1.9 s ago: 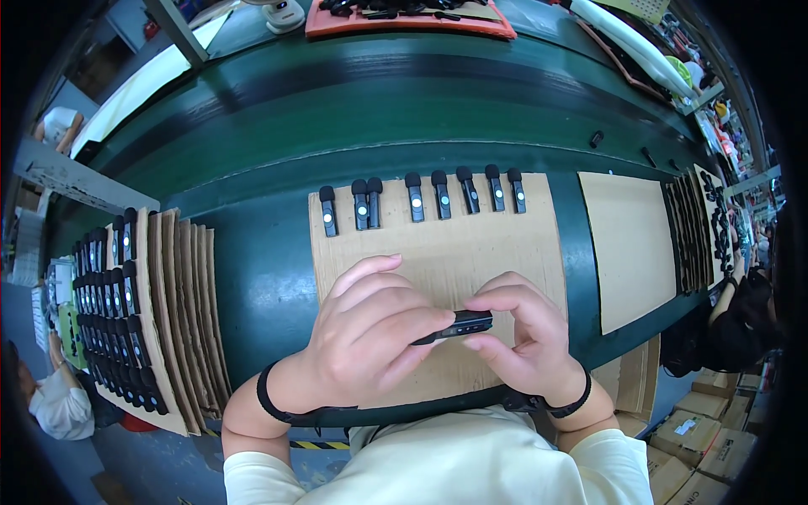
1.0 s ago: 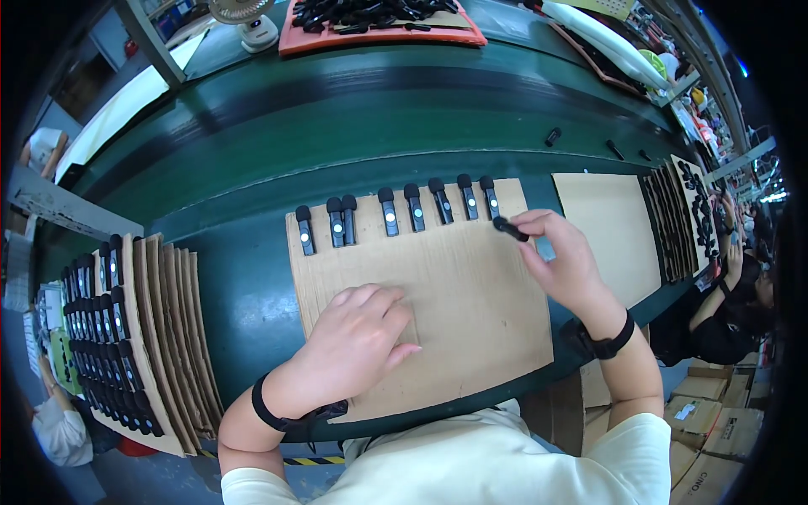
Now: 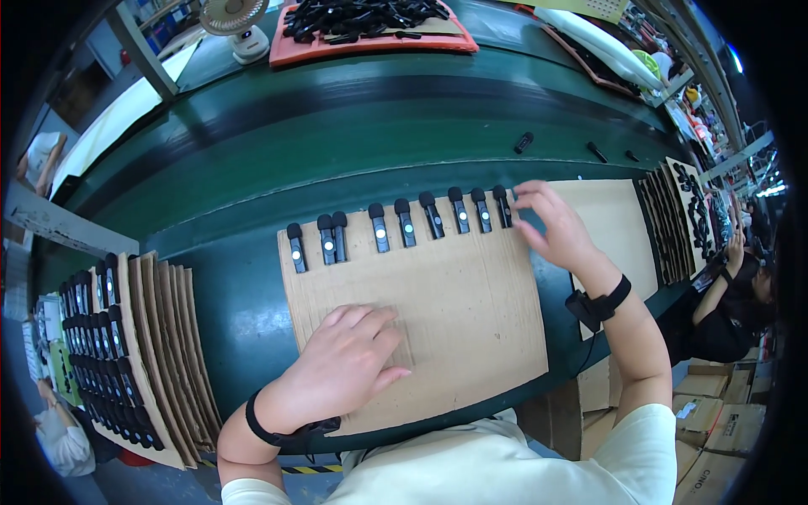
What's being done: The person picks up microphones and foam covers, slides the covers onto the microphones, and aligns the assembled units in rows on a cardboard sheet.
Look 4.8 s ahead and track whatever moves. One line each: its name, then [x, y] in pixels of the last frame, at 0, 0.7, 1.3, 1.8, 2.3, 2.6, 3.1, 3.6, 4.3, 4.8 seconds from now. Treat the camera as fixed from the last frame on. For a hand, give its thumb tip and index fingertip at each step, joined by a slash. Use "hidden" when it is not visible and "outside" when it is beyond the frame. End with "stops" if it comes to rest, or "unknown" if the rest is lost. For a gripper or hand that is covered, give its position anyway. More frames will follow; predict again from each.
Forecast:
black microphone with foam cover: [523, 143] [519, 139] [554, 464] [563, 472] [578, 431] [551, 435] [326, 343] [308, 304] [309, 292] [309, 293]
black microphone with foam cover: [596, 151] [596, 151] [596, 151] [596, 151] [596, 151] [596, 151] [596, 151] [596, 151] [596, 151] [510, 141]
left hand: [399, 373]/[397, 341] [343, 422]/[332, 407] [452, 432]/[451, 410] [490, 431]/[490, 415] [492, 409]/[498, 396] [487, 411]/[492, 400] [315, 351]/[313, 333] [314, 343]/[311, 315] [309, 340]/[302, 303] [290, 364]/[274, 331]
right hand: [522, 226]/[519, 209] [525, 145]/[519, 133] [518, 405]/[519, 386] [517, 425]/[510, 397] [518, 397]/[512, 380] [504, 387]/[486, 366] [568, 293]/[556, 284] [550, 270]/[542, 266] [548, 193]/[545, 193] [518, 157]/[517, 149]

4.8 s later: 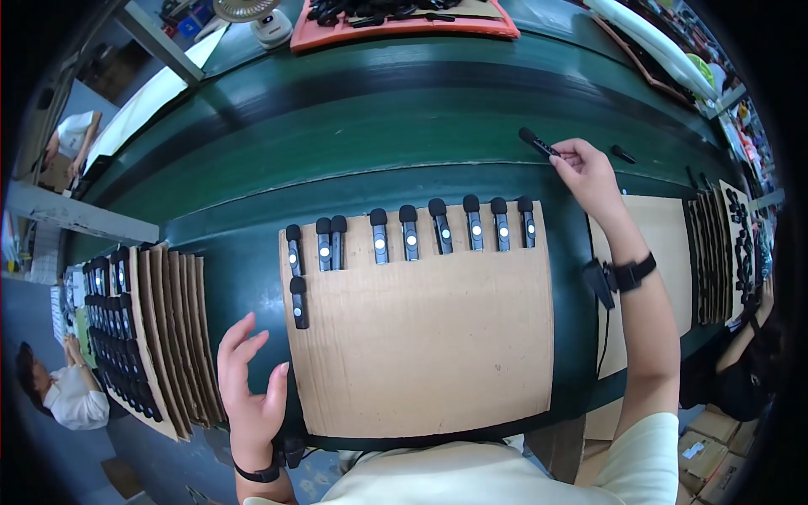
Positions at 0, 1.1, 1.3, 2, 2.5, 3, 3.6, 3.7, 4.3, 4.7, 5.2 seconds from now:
black microphone with foam cover: [539, 144] [422, 370] [422, 375] [450, 378] [440, 371] [329, 328] [328, 317] [325, 309] [322, 301] stops
black microphone with foam cover: [622, 154] [622, 154] [622, 154] [622, 154] [622, 154] [622, 154] [622, 154] [622, 154] [622, 154] [503, 140] [456, 306]
left hand: [280, 364]/[264, 333] [427, 389]/[417, 356] [429, 392]/[415, 369] [436, 385]/[436, 364] [430, 381]/[434, 365] [323, 344]/[324, 327] [328, 346]/[327, 324] [326, 339]/[326, 317] [321, 338]/[319, 312] [333, 382]/[324, 356] [401, 380]/[391, 336]
right hand: [554, 160]/[554, 150] [464, 380]/[448, 356] [462, 385]/[444, 355] [454, 393]/[447, 371] [460, 387]/[442, 365] [472, 365]/[457, 359] [466, 367]/[455, 364] [467, 365]/[456, 365] [491, 261]/[488, 258] [519, 142]/[520, 131] [495, 338]/[486, 319]

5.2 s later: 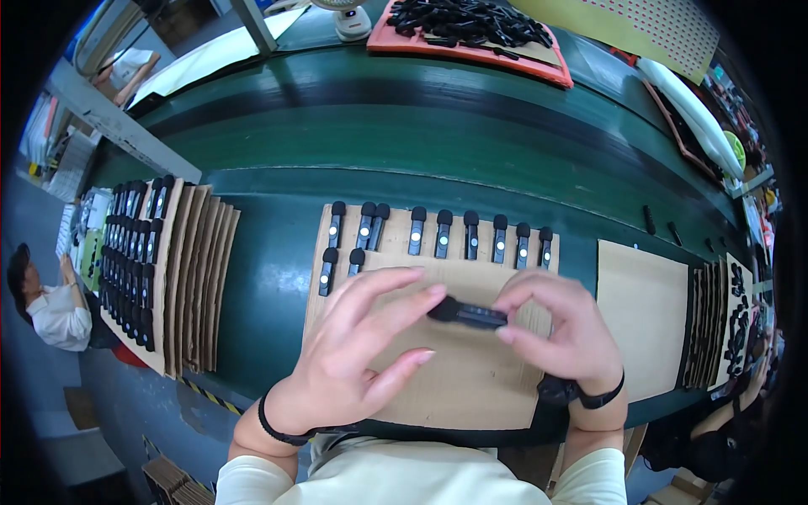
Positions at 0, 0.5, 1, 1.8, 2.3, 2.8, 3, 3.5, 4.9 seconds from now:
black microphone with foam cover: [467, 313] [467, 339] [462, 351] [478, 350] [440, 334] [378, 284] [380, 292] [383, 275] [379, 274]
black microphone with foam cover: [649, 220] [649, 220] [649, 220] [649, 220] [649, 220] [649, 220] [649, 220] [649, 220] [491, 323]
left hand: [419, 350]/[425, 304] [442, 361]/[439, 323] [441, 362]/[447, 339] [450, 364]/[465, 343] [419, 346]/[435, 328] [361, 302]/[373, 285] [368, 322]/[379, 300] [366, 307]/[379, 283] [460, 347]/[453, 299]
right hand: [506, 333]/[502, 314] [498, 352]/[491, 324] [485, 363]/[482, 330] [474, 376]/[474, 349] [495, 343]/[491, 325] [508, 335]/[502, 315] [508, 334]/[502, 317] [505, 327]/[501, 315] [516, 328]/[521, 300]

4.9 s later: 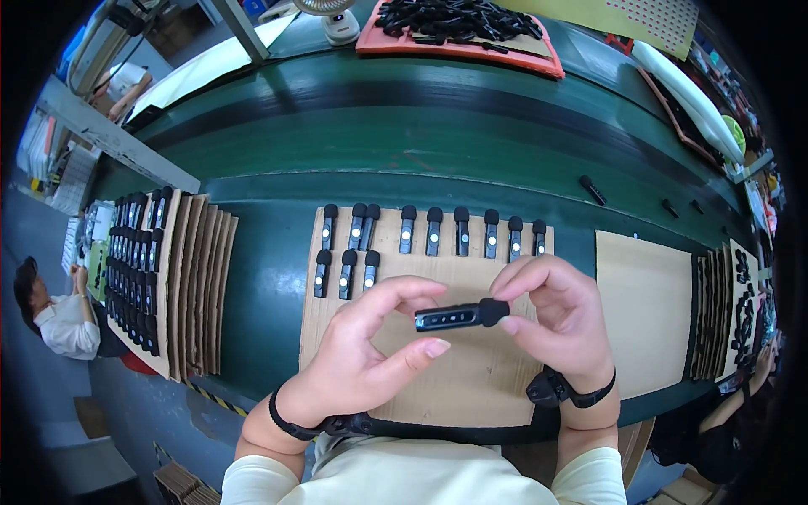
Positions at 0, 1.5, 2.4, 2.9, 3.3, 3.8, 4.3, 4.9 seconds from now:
black microphone with foam cover: [461, 316] [433, 328] [399, 295] [401, 275] stops
black microphone with foam cover: [592, 191] [592, 191] [592, 191] [592, 191] [495, 164] [416, 350] [421, 379] [423, 387]
left hand: [443, 342]/[436, 294] [429, 343]/[431, 322] [320, 320]/[302, 280] [319, 325]/[305, 285] [303, 329]/[295, 300] [365, 378]/[366, 340] [410, 394]/[411, 364] [417, 400]/[418, 372]
right hand: [502, 321]/[505, 293] [455, 335]/[451, 310] [419, 325]/[407, 307] [444, 254]/[442, 228] [511, 173]/[517, 160] [449, 363]/[443, 334] [433, 396]/[443, 366] [428, 401]/[440, 378]

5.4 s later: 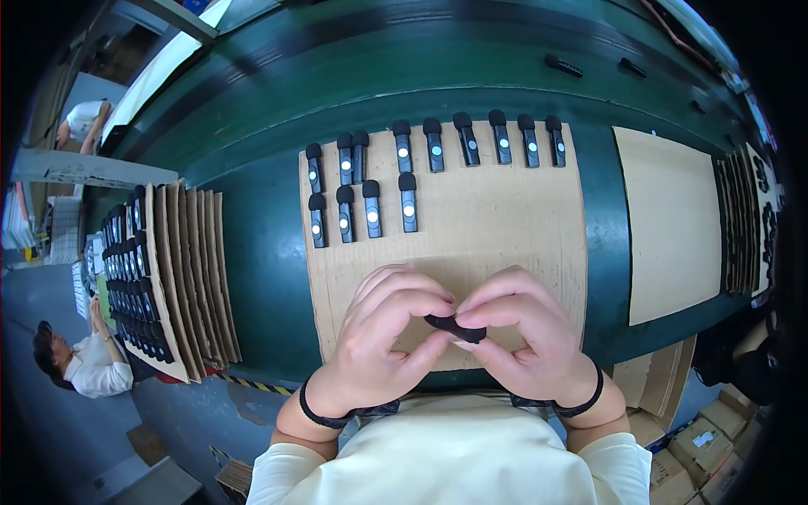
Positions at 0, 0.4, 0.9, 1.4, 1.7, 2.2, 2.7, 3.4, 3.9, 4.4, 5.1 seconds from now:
black microphone with foam cover: [456, 328] [450, 268] [447, 226] [440, 201] stops
black microphone with foam cover: [563, 66] [563, 66] [563, 66] [563, 66] [507, 59] [464, 88] [460, 320] [449, 348] [462, 340] [473, 237] [475, 200]
left hand: [446, 330]/[445, 308] [401, 314]/[393, 281] [334, 289]/[302, 242] [334, 291]/[303, 242] [314, 295]/[287, 254] [338, 308]/[320, 266] [432, 340]/[433, 299] [442, 349]/[443, 322] [445, 337]/[445, 319] [430, 325]/[427, 293] [435, 335]/[432, 299]
right hand: [462, 341]/[465, 318] [461, 282]/[453, 259] [466, 259]/[455, 244] [494, 154]/[489, 130] [524, 68]/[525, 55] [504, 101]/[503, 89] [491, 327]/[487, 298] [476, 348]/[484, 319] [470, 340]/[472, 321] [491, 260]/[486, 239] [492, 234]/[486, 215]

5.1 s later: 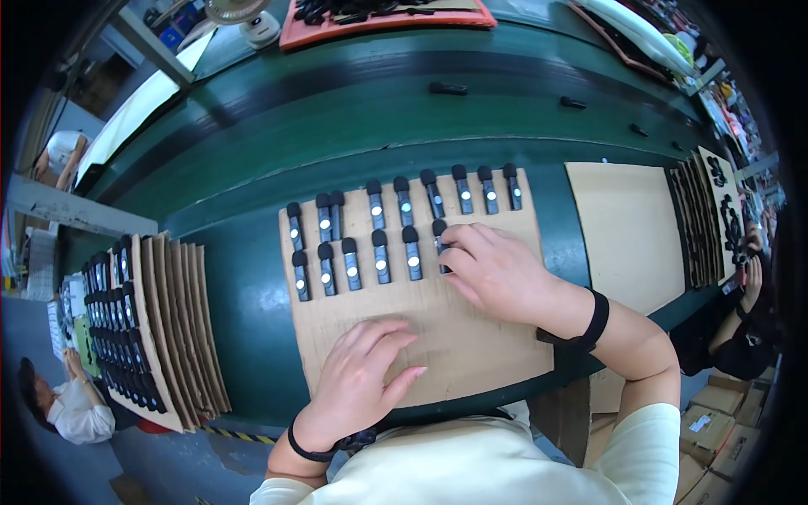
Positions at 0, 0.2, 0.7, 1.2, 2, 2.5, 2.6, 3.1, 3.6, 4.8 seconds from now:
black microphone with foam cover: [448, 88] [448, 88] [448, 88] [399, 72] [462, 306] [453, 365] [451, 367] [456, 368] [473, 270] [472, 238]
black microphone with foam cover: [573, 102] [573, 102] [556, 101] [422, 79] [533, 288] [531, 374] [529, 375] [521, 378] [512, 299] [459, 355]
left hand: [417, 370]/[411, 338] [415, 367]/[410, 336] [385, 355]/[378, 338] [384, 340]/[379, 323] [430, 347]/[422, 309] [442, 371]/[438, 343] [441, 372]/[437, 346] [441, 370]/[438, 353] [426, 355]/[420, 329] [434, 369]/[431, 344]
right hand: [459, 274]/[452, 258] [487, 227]/[485, 206] [558, 107]/[553, 95] [429, 92]/[422, 82] [487, 306]/[478, 291] [468, 370]/[466, 342] [464, 372]/[465, 345] [462, 371]/[460, 347] [488, 289]/[480, 265] [453, 369]/[444, 334]

